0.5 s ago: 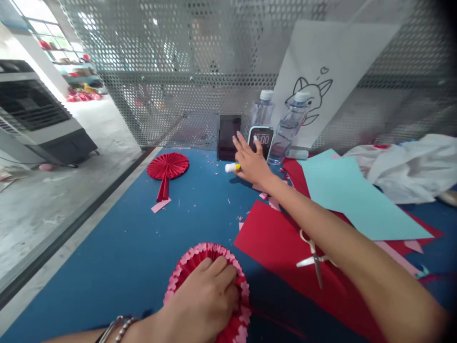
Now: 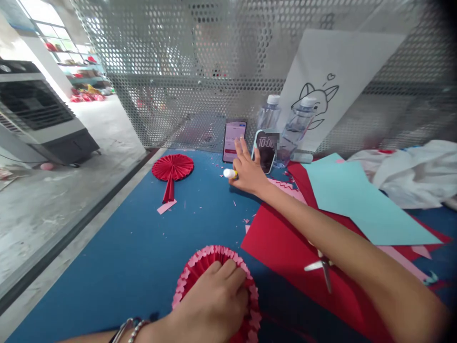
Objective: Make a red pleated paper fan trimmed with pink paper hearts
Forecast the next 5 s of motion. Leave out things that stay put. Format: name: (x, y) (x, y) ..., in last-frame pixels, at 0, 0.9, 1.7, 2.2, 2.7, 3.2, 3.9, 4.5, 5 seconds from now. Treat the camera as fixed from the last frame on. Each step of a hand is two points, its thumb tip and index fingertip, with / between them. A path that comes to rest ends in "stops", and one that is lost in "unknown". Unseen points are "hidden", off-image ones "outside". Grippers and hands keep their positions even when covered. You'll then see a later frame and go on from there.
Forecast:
red pleated paper fan with pink hearts: (216, 297) (221, 311) (222, 310) (229, 313) (228, 313) (226, 312) (225, 313) (226, 312) (232, 313)
yellow and white glue stick: (231, 174) (313, 254) outside outside outside outside outside outside (358, 329)
left hand: (246, 301)/(240, 308) (246, 301)/(240, 318) (236, 304)/(238, 314) (239, 300)/(235, 315) (242, 307)/(235, 320) (255, 312)/(254, 320) (265, 320)/(255, 320) (270, 320)/(257, 317) (261, 325)/(255, 320)
right hand: (229, 175)/(233, 167) (294, 251)/(284, 238) (304, 332)/(294, 330) (315, 334)/(307, 336) (307, 338)/(298, 334) (304, 333)/(296, 330) (309, 340)/(297, 331) (319, 334)/(301, 321) (341, 330)/(342, 306)

